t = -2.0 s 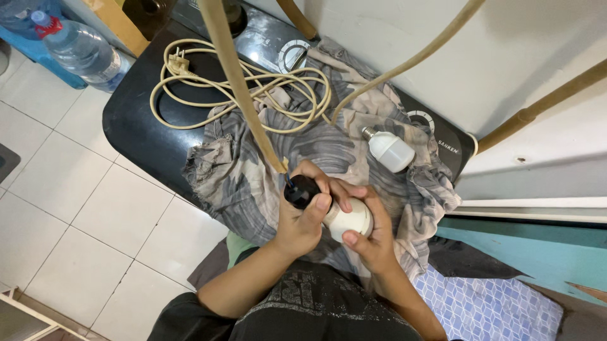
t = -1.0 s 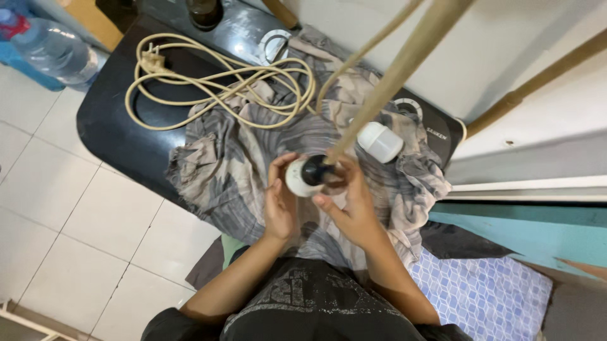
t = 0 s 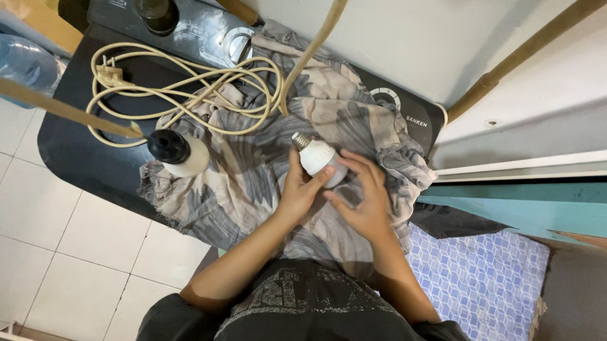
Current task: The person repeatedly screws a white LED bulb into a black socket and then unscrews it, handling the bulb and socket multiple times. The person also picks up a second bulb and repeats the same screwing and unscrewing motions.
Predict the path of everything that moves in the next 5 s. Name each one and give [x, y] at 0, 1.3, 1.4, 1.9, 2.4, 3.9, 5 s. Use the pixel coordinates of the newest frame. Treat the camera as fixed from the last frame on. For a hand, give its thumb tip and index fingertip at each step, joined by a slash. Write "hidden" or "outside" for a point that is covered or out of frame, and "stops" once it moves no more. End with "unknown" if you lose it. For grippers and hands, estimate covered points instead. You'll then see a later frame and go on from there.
cylindrical white LED bulb: [320, 160] [337, 179] [336, 179] stops
left hand: [330, 168]/[314, 142] [347, 198]/[337, 156] [346, 198]/[337, 156] [345, 201]/[336, 158] [341, 198]/[333, 160] [337, 197]/[331, 163] [339, 192]/[332, 158]
right hand: [328, 193]/[343, 161] [369, 161]/[371, 150] [361, 169]/[362, 154] [357, 168]/[360, 163] [356, 169]/[360, 158] [358, 172]/[355, 158] [367, 163]/[366, 153]

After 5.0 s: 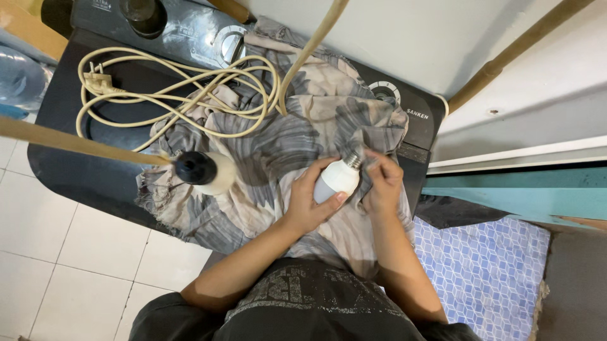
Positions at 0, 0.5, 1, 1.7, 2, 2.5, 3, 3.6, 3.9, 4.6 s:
left hand: [344, 194]/[336, 160] [352, 197]/[338, 158] [341, 198]/[339, 163] [355, 199]/[336, 159] [354, 201]/[342, 162] [354, 203]/[340, 163] [352, 202]/[336, 158] [343, 199]/[330, 165] [345, 198]/[328, 163] [340, 194]/[325, 161]
right hand: [370, 162]/[369, 152] [369, 166]/[365, 155] [365, 165]/[363, 160] [370, 164]/[365, 148] [366, 173]/[363, 155] [365, 175]/[362, 155] [377, 173]/[372, 151] [372, 175]/[369, 155] stops

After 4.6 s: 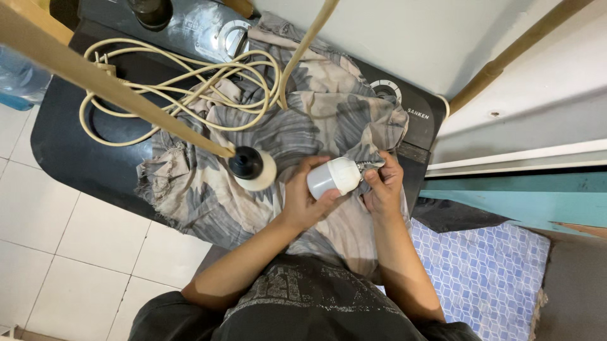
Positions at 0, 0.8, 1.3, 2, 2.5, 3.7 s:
left hand: [338, 192]/[325, 160] [350, 198]/[331, 159] [348, 192]/[334, 161] [355, 198]/[329, 161] [348, 188]/[322, 147] [349, 195]/[325, 147]
right hand: [370, 172]/[369, 152] [374, 171]/[373, 152] [381, 160]/[373, 156] [385, 152]/[379, 149] [343, 176]/[345, 159] [348, 171]/[345, 159]

